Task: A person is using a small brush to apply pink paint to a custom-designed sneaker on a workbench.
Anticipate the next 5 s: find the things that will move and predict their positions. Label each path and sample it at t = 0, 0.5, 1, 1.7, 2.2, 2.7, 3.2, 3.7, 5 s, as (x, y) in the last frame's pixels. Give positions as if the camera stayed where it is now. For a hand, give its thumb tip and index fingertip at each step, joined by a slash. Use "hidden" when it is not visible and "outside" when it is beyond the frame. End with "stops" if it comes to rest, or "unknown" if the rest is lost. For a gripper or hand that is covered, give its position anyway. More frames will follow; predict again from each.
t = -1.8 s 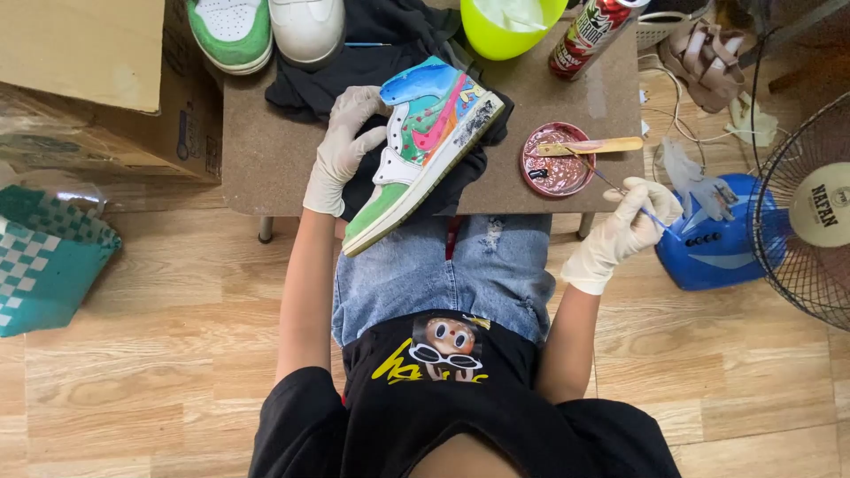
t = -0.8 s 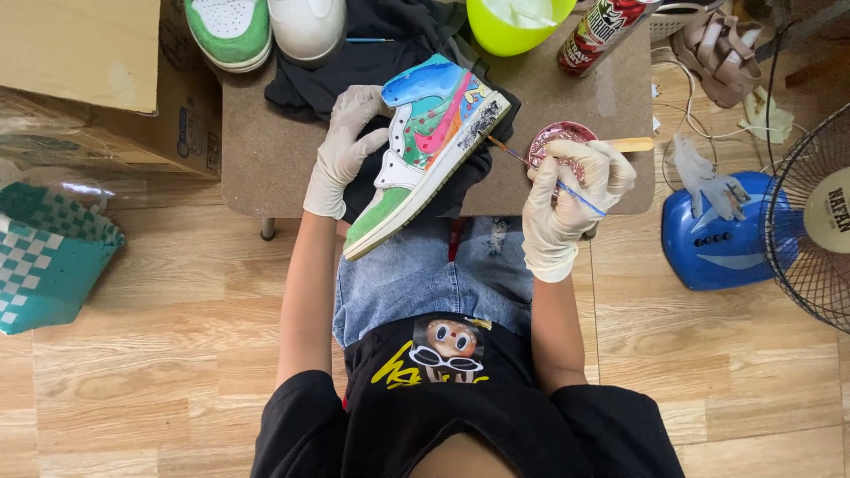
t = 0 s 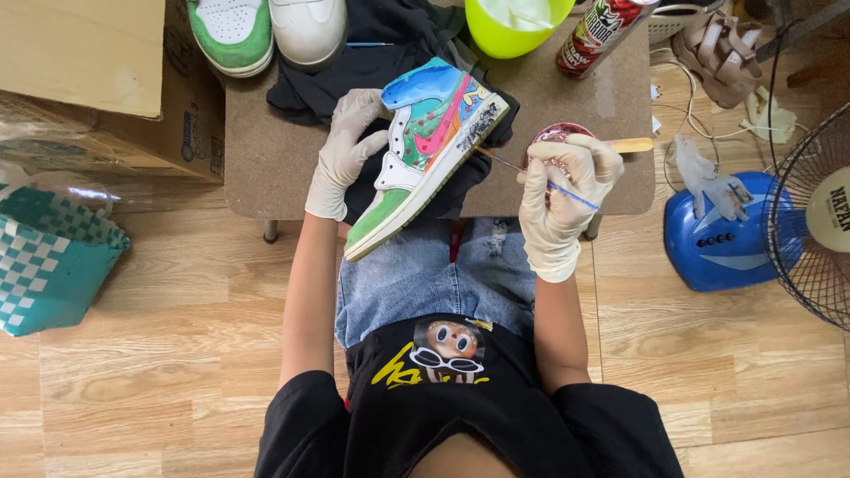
thin blue-handled paintbrush: (537, 178) (539, 175) (543, 164) (509, 205) (521, 201) (603, 193) (653, 195) (650, 196) (644, 195)
left hand: (395, 135)/(398, 118) (396, 134)/(398, 117) (396, 133)/(399, 119) (395, 131)/(395, 120) (394, 131)/(395, 120) (393, 129)/(396, 112) (401, 95)/(384, 113) (396, 94)/(412, 90) (446, 143)/(418, 77)
right hand: (531, 161)/(529, 176) (534, 156)/(529, 186) (545, 148)/(537, 181) (484, 196)/(503, 191) (503, 190)/(520, 204) (601, 177)/(592, 181) (665, 185)/(649, 183) (663, 188)/(657, 176) (644, 187)/(631, 191)

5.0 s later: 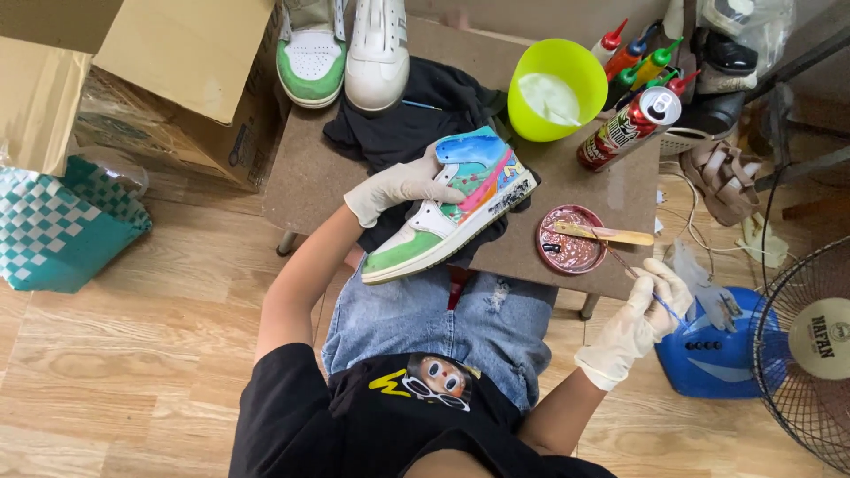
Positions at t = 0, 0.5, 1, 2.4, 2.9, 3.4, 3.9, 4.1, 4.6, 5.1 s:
thin blue-handled paintbrush: (643, 283) (656, 295) (651, 293) (632, 290) (600, 270) (596, 269) (600, 269) (617, 276) (622, 276) (619, 238)
left hand: (474, 199)/(460, 140) (443, 166)/(450, 165) (447, 158)/(446, 175) (454, 164)/(457, 180) (456, 163)/(459, 174) (453, 165)/(457, 171) (442, 159)/(445, 167) (454, 163)/(459, 173) (452, 160)/(456, 173) (447, 160)/(454, 168)
right hand: (644, 276)/(632, 277) (657, 282)/(638, 276) (654, 286)/(642, 277) (637, 276)/(628, 290) (607, 264)/(606, 275) (600, 264)/(599, 276) (606, 265)/(605, 276) (620, 268)/(614, 282) (637, 270)/(617, 279) (612, 216)/(592, 226)

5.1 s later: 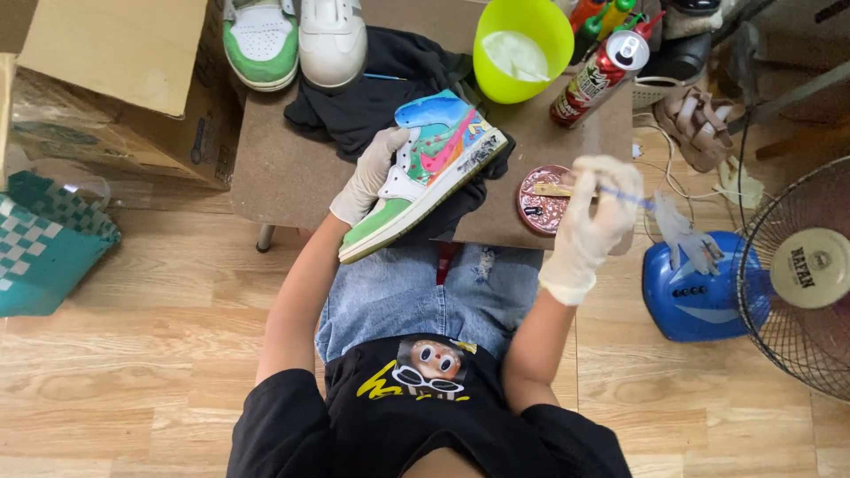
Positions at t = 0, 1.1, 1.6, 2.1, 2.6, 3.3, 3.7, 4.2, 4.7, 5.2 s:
thin blue-handled paintbrush: (598, 187) (570, 158) (560, 162) (550, 163) (553, 164) (554, 169) (551, 171) (549, 169) (544, 171) (539, 176)
left hand: (417, 130)/(426, 137) (428, 127)/(436, 123) (423, 131)/(432, 129) (424, 131)/(433, 128) (421, 125)/(428, 134) (422, 147)/(425, 125) (420, 143)/(425, 128) (413, 134)/(419, 124) (417, 124)/(421, 122) (415, 131)/(420, 134)
right hand: (588, 166)/(570, 179) (567, 149)/(559, 162) (555, 148)/(553, 162) (542, 149)/(542, 168) (547, 149)/(539, 168) (544, 162)/(539, 162) (545, 162)/(536, 164) (546, 164)/(537, 160) (539, 163)/(526, 158) (529, 166)/(519, 160)

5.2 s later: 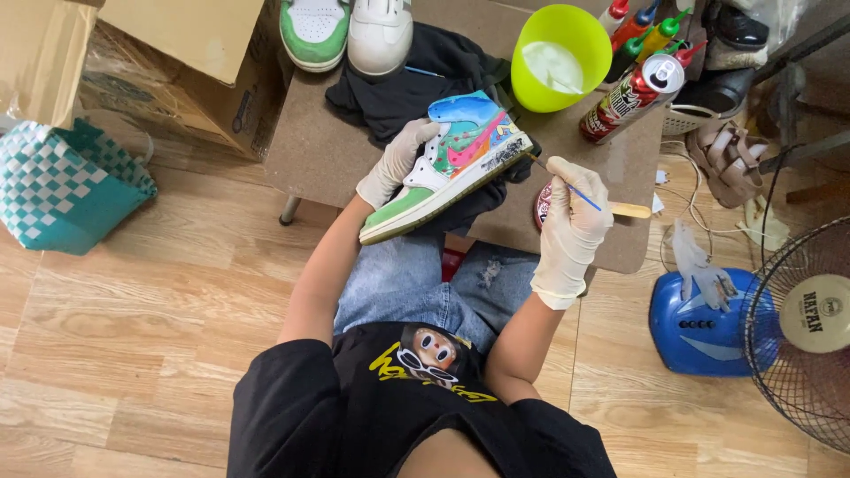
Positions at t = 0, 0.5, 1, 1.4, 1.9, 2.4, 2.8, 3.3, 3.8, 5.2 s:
thin blue-handled paintbrush: (566, 183) (570, 184) (569, 180) (586, 177) (579, 178) (577, 183) (575, 183) (570, 182) (562, 185) (570, 185)
right hand: (558, 172)/(548, 165) (564, 165)/(553, 157) (567, 165)/(565, 155) (584, 164)/(584, 157) (577, 166)/(578, 161) (572, 166)/(575, 162) (572, 170)/(575, 166) (566, 168)/(569, 162) (551, 166)/(556, 164) (568, 172)/(573, 179)

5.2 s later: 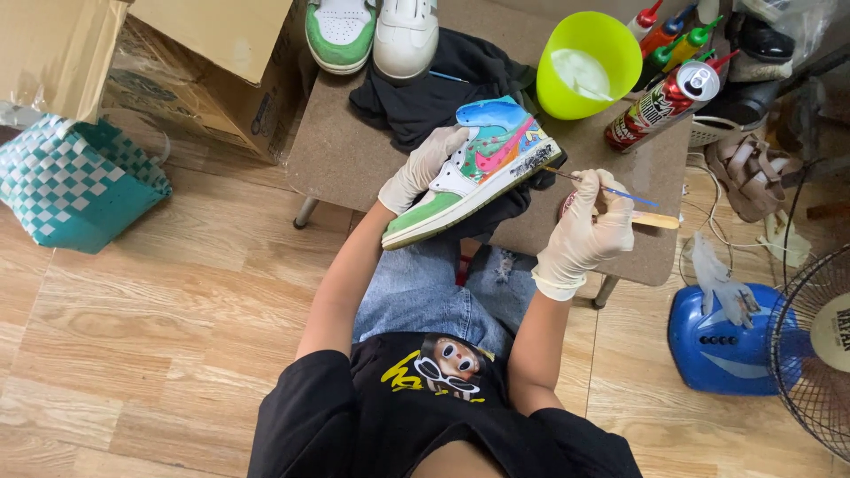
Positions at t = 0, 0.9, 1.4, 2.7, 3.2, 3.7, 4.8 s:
thin blue-handled paintbrush: (598, 186) (599, 185) (592, 189) (591, 190) (681, 227) (642, 220) (649, 221)
left hand: (474, 128)/(482, 133) (477, 148)/(476, 137) (475, 139)/(476, 135) (476, 134)/(475, 140) (481, 144)/(475, 145) (474, 128)/(471, 141) (478, 148)/(473, 133)
right hand: (596, 173)/(601, 180) (595, 165)/(601, 173) (581, 165)/(587, 171) (581, 171)/(585, 174) (693, 217)/(692, 218) (641, 206)/(641, 204) (664, 209)/(659, 220)

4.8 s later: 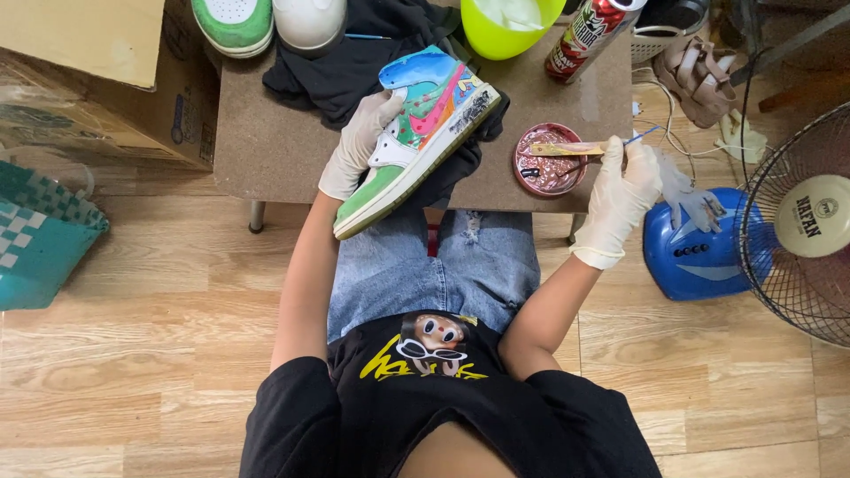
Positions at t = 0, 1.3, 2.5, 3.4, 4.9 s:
thin blue-handled paintbrush: (604, 153) (598, 154) (595, 160) (584, 155) (587, 156)
left hand: (415, 112)/(406, 96) (420, 137)/(411, 93) (404, 109)/(413, 89) stops
right hand: (617, 137)/(613, 149) (607, 139)/(610, 165) (603, 156)/(593, 162) (590, 157)/(573, 162) (593, 157)/(572, 169)

